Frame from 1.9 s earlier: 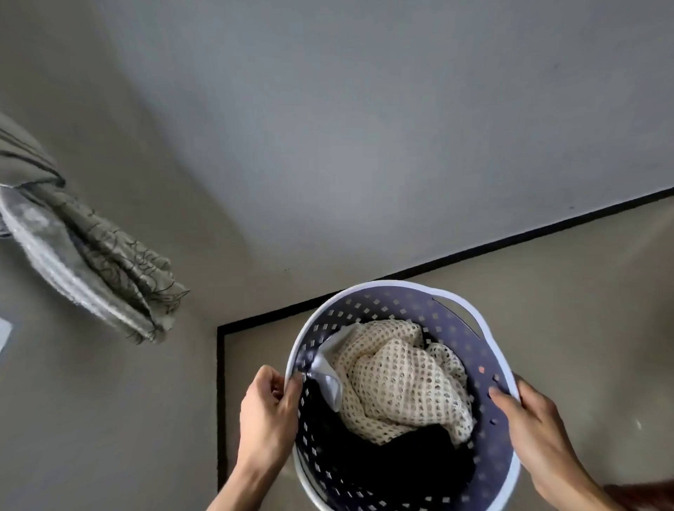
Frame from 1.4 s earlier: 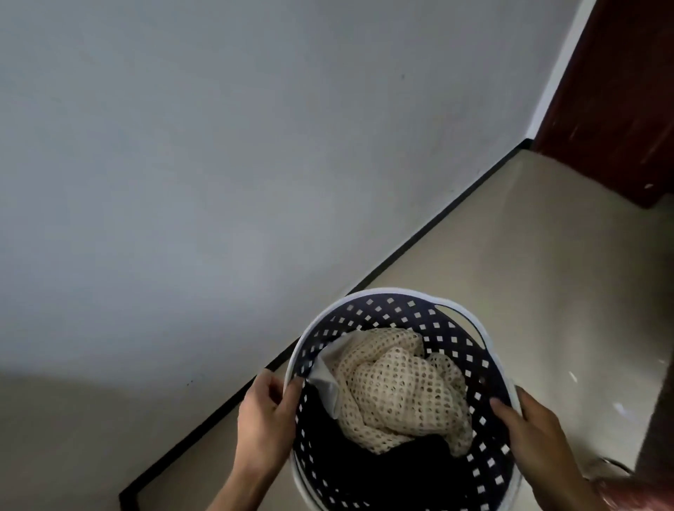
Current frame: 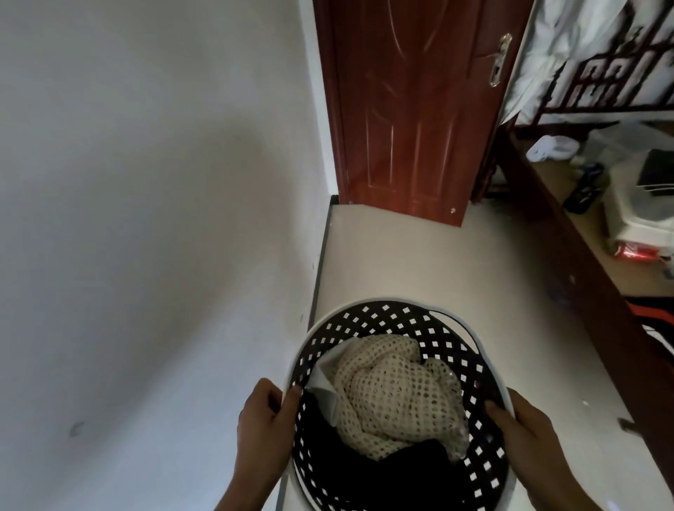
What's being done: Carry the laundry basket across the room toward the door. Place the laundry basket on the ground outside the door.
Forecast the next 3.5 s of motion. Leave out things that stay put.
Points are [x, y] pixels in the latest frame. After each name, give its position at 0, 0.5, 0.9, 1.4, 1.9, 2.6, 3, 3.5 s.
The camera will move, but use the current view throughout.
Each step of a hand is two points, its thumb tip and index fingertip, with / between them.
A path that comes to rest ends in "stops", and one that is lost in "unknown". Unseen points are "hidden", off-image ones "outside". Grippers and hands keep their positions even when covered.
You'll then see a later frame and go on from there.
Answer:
purple perforated laundry basket with clothes: [400, 415] [369, 229] [369, 160] [376, 117] [356, 115] [350, 159] [349, 198] [348, 219]
left hand: [294, 383]/[280, 409] [304, 218]/[298, 227] [318, 149]/[313, 154] [336, 119]/[333, 121] [324, 119]/[324, 120] [341, 170]/[343, 172] [346, 212]/[346, 211] [348, 233]/[347, 233]
right hand: [488, 405]/[474, 388] [425, 219]/[417, 214] [414, 160]/[410, 156] [408, 108]/[404, 107] [381, 107]/[377, 107] [356, 149]/[358, 151] [352, 187]/[353, 189] [353, 207]/[354, 208]

